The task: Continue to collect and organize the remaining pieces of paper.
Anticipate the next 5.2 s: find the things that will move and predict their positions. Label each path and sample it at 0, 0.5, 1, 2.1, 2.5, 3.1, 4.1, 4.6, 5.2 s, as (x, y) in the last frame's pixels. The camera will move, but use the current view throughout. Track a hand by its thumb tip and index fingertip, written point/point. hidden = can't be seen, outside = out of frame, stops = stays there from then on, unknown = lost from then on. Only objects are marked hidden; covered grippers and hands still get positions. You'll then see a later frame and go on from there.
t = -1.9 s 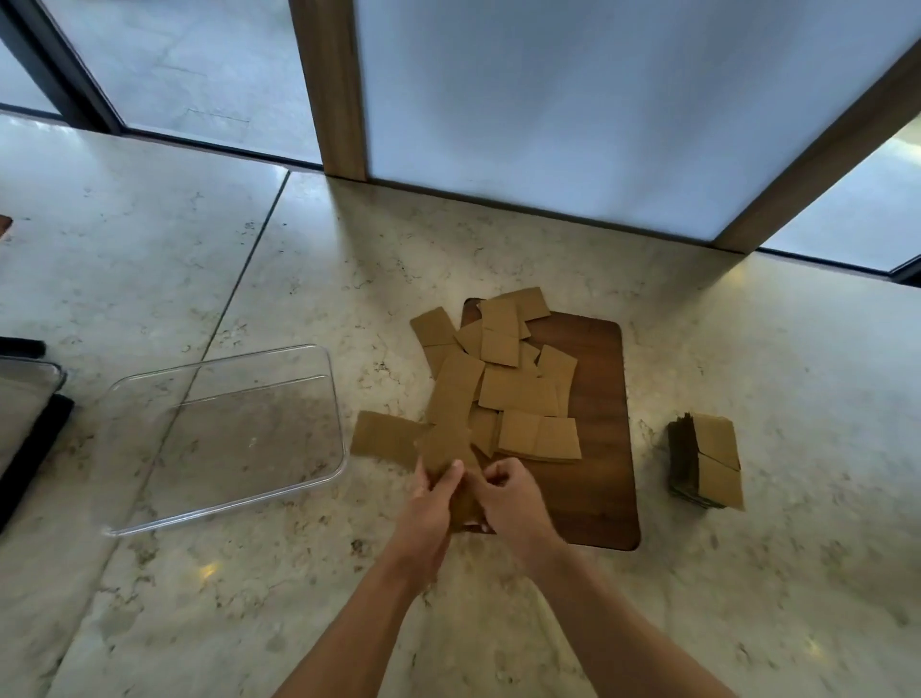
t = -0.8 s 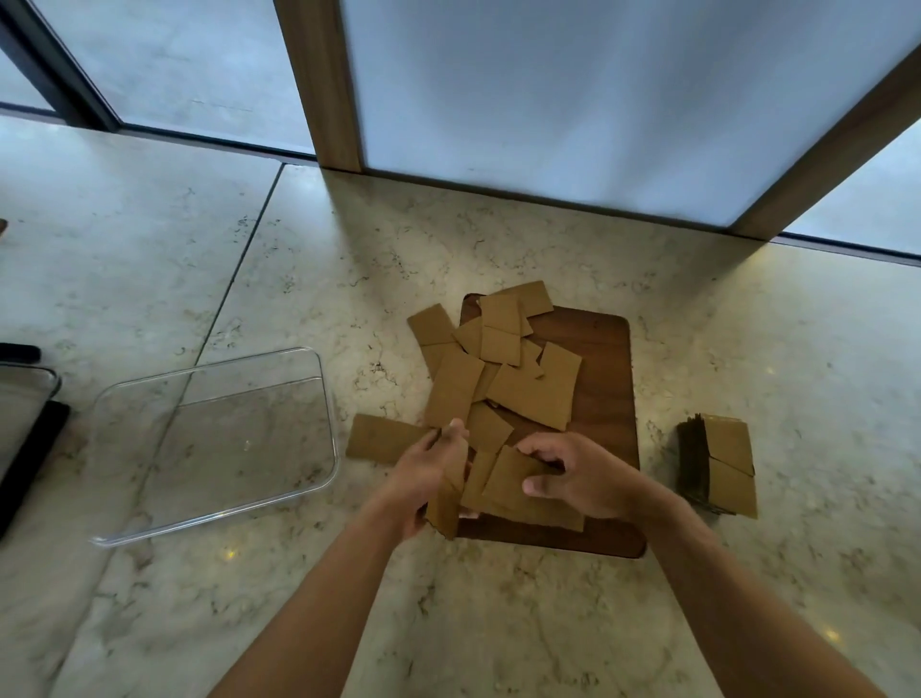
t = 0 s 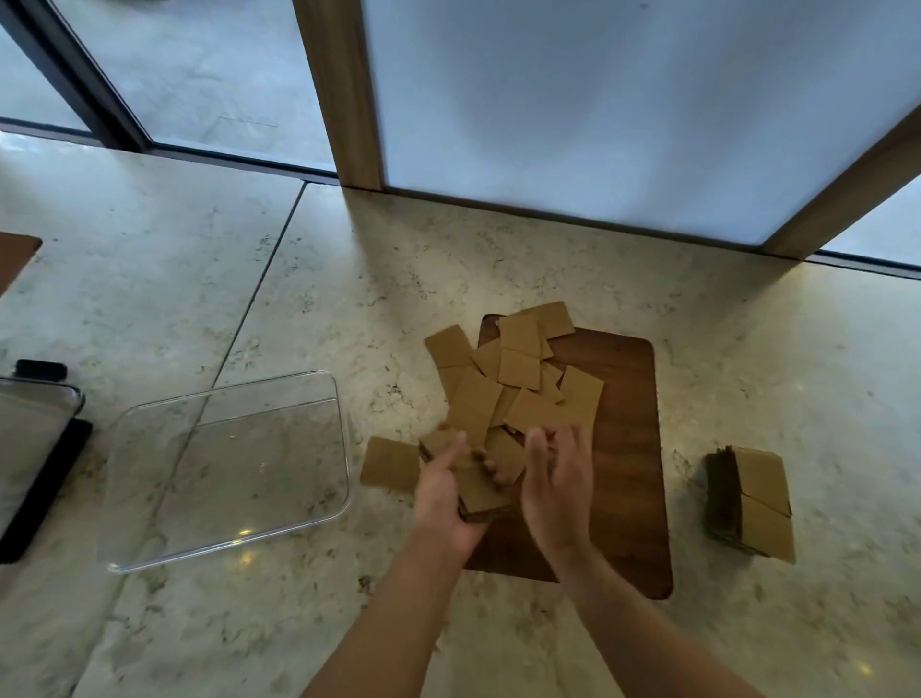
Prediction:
hand-gathered stack of brown paper sleeves: (469, 475) (476, 474) (462, 509) (402, 467) (468, 478) (453, 395) (430, 409) (418, 418) (476, 391)
brown paper sleeve: (550, 319) (550, 319) (550, 319) (550, 319) (550, 319) (550, 319) (550, 319) (550, 319) (535, 335)
brown paper sleeve: (520, 351) (520, 351) (520, 351) (520, 351) (520, 351) (510, 373) (512, 336) hidden hidden
brown paper sleeve: (544, 414) (560, 421) (509, 490) hidden hidden hidden hidden hidden hidden
brown paper sleeve: (473, 404) (473, 404) (473, 404) (471, 403) (487, 427) hidden hidden hidden hidden
left hand: (476, 439)/(488, 440) (483, 424)/(478, 418) (479, 449)/(486, 446) (413, 421)/(404, 406) (504, 441)/(515, 430) (475, 354)/(463, 350) (451, 361)/(436, 359) (424, 372)/(406, 364) (498, 359)/(473, 345)
right hand: (535, 428)/(528, 431) (573, 420)/(573, 447) (495, 483)/(489, 485) (465, 414)/(471, 399) (475, 415)/(458, 381) (518, 357)/(517, 354) (522, 322)/(515, 343) (440, 376)/(467, 350) (548, 357)/(537, 302)

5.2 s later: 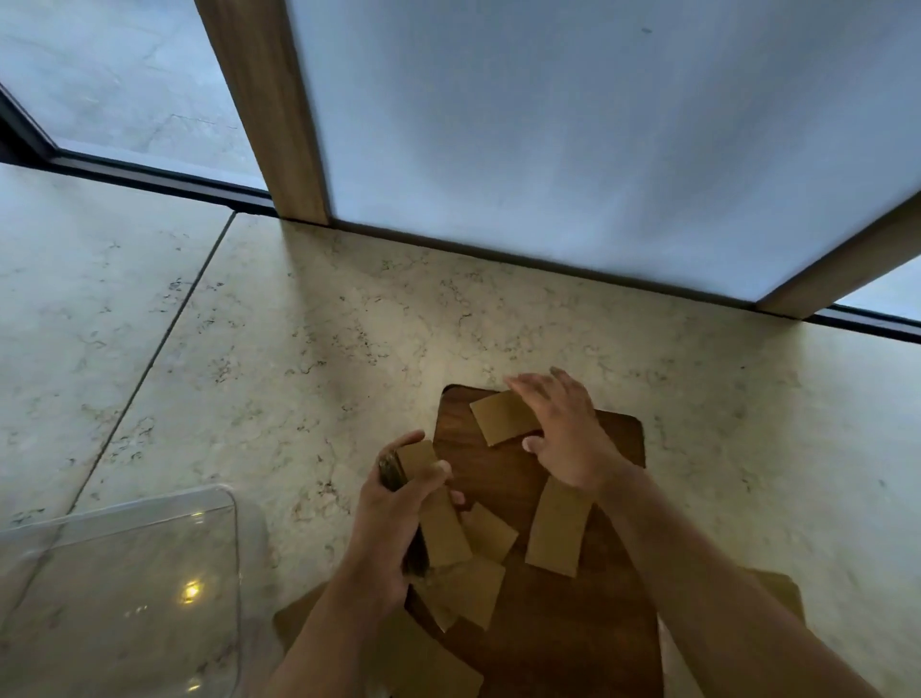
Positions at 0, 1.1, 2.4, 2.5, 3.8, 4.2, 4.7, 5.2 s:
hand-gathered stack of brown paper sleeves: (427, 507) outside (422, 664) (415, 664) outside (373, 697) outside outside
brown paper sleeve: (560, 525) (560, 525) (582, 538) (574, 551) hidden hidden hidden hidden
brown paper sleeve: (507, 416) outside hidden hidden hidden hidden hidden hidden
brown paper sleeve: (468, 589) (468, 589) (468, 589) (468, 589) (436, 556) (495, 588) outside hidden
brown paper sleeve: (488, 533) (488, 533) (488, 533) (488, 533) (488, 533) (452, 608) (471, 618) (481, 568)
left hand: (456, 469)/(427, 437) (420, 654)/(429, 608) (443, 604)/(438, 591) (440, 604)/(436, 585) (346, 639)/(365, 599) (358, 617)/(396, 609) outside (361, 671)/(391, 621)
right hand: (521, 440)/(509, 372) (526, 696)/(481, 683) (572, 549)/(582, 548) (591, 537)/(570, 570) (425, 602)/(466, 536) (501, 571)/(492, 553) outside/(388, 610) (460, 594)/(534, 512)

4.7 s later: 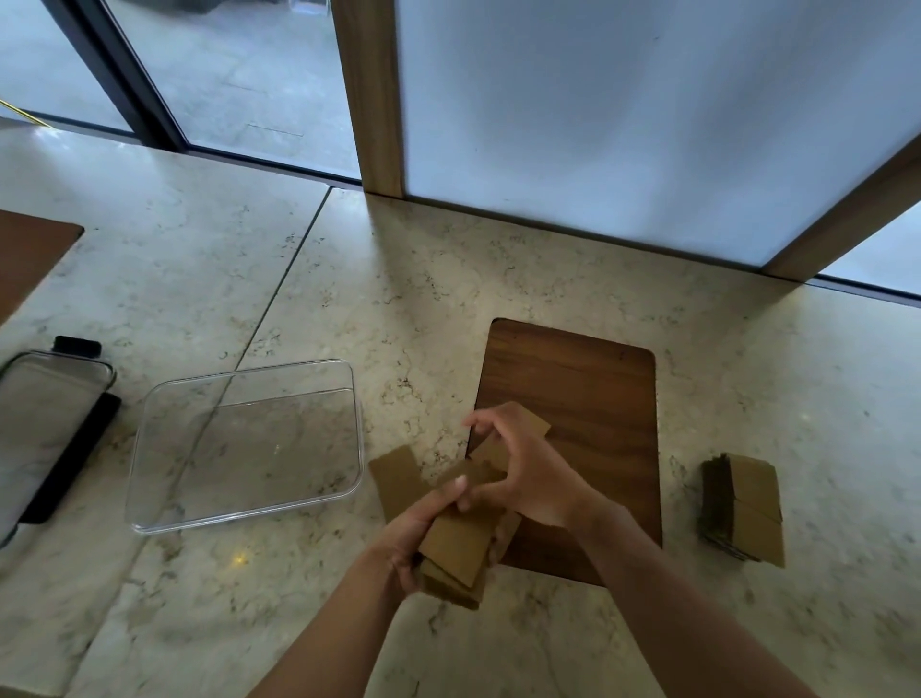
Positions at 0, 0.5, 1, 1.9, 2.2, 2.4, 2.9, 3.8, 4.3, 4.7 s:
hand-gathered stack of brown paper sleeves: (458, 547) (430, 503) (429, 518) (389, 581) (400, 608) (395, 603) (386, 601) (449, 573) (455, 568) (500, 576)
brown paper sleeve: (399, 481) (399, 481) (399, 481) (399, 481) (399, 481) (399, 481) (402, 494) (506, 537) (548, 562) (505, 506)
brown paper sleeve: (518, 432) (520, 442) (530, 447) hidden hidden hidden hidden hidden hidden hidden
brown paper sleeve: (505, 533) (505, 533) (505, 533) (462, 534) (443, 568) (433, 561) hidden hidden hidden hidden
left hand: (481, 490)/(504, 511) (444, 460)/(455, 465) (440, 469)/(443, 472) (393, 534)/(409, 531) (411, 568)/(419, 527) (407, 581)/(403, 518) (389, 587)/(410, 564) (453, 522)/(477, 535) (462, 522)/(485, 530) (538, 561)/(512, 525)
right hand: (454, 500)/(461, 430) (504, 460)/(563, 409) (534, 435)/(546, 406) (468, 516)/(463, 510) (423, 559)/(419, 507) (425, 543)/(442, 474) (400, 513)/(408, 474) (515, 530)/(507, 530) (570, 562)/(552, 556) (521, 541)/(523, 515)

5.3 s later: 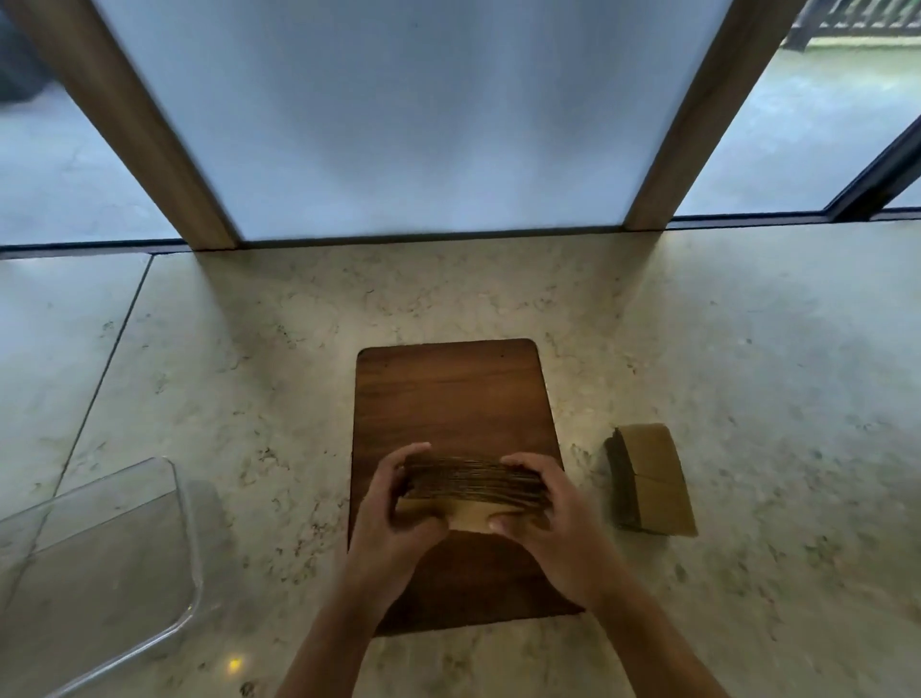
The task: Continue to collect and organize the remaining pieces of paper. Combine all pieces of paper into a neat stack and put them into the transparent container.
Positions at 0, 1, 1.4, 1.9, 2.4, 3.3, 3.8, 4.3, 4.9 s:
hand-gathered stack of brown paper sleeves: (472, 492) (470, 490) (467, 505) (472, 499) (466, 498) (695, 464) (666, 466) (657, 468) (628, 465)
left hand: (450, 518)/(432, 445) (434, 475)/(435, 462) (419, 480)/(420, 467) (430, 469)/(434, 453) (436, 460)/(430, 442) (669, 426)/(611, 400) (669, 449)/(598, 410) (627, 431)/(626, 443) (593, 449)/(638, 455)
right hand: (487, 517)/(501, 458) (513, 464)/(499, 465) (511, 476)/(504, 462) (509, 466)/(487, 470) (483, 517)/(477, 469) (691, 460)/(674, 444) (689, 443)/(661, 451) (657, 462)/(633, 475) (624, 472)/(621, 473)

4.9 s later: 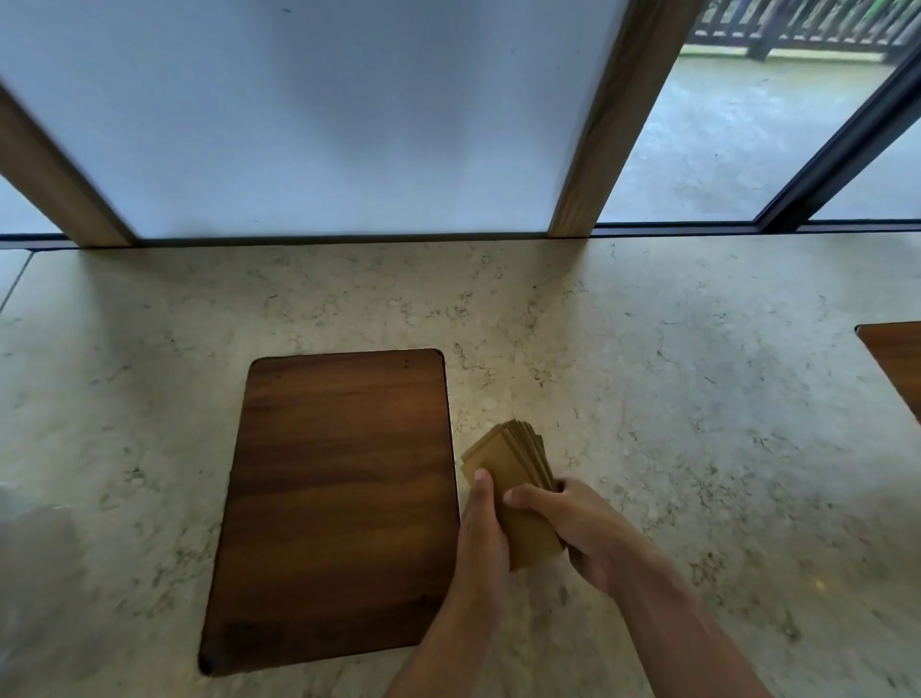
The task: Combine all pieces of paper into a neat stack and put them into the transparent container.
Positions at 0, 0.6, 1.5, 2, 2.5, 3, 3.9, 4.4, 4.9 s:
hand-gathered stack of brown paper sleeves: (512, 489) (348, 474) (311, 504) (318, 502) (334, 502) (333, 499) (314, 512) (154, 515) outside
left hand: (483, 471)/(528, 477) (323, 509)/(352, 482) (263, 492)/(271, 439) (317, 492)/(300, 453) (303, 494)/(301, 452) (316, 483)/(303, 460) (276, 493)/(297, 459) (55, 487)/(67, 430) outside
right hand: (496, 500)/(504, 498) (332, 542)/(376, 435) (318, 565)/(316, 450) (312, 559)/(320, 446) (346, 492)/(379, 423) (317, 557)/(341, 452) (314, 567)/(314, 465) (93, 555)/(149, 498) outside

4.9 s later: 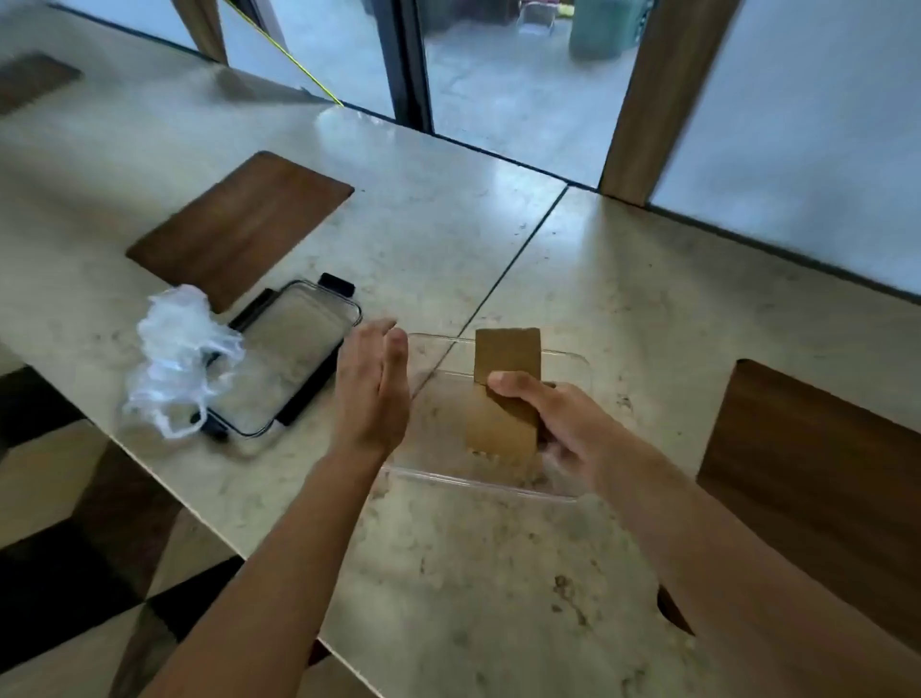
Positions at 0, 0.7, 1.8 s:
hand-gathered stack of brown paper sleeves: (505, 403) (410, 391) (415, 410)
left hand: (390, 330)/(404, 334) (362, 340)/(422, 349) (396, 369)/(417, 380)
right hand: (486, 389)/(493, 401) (386, 380)/(417, 387) (393, 397)/(411, 416)

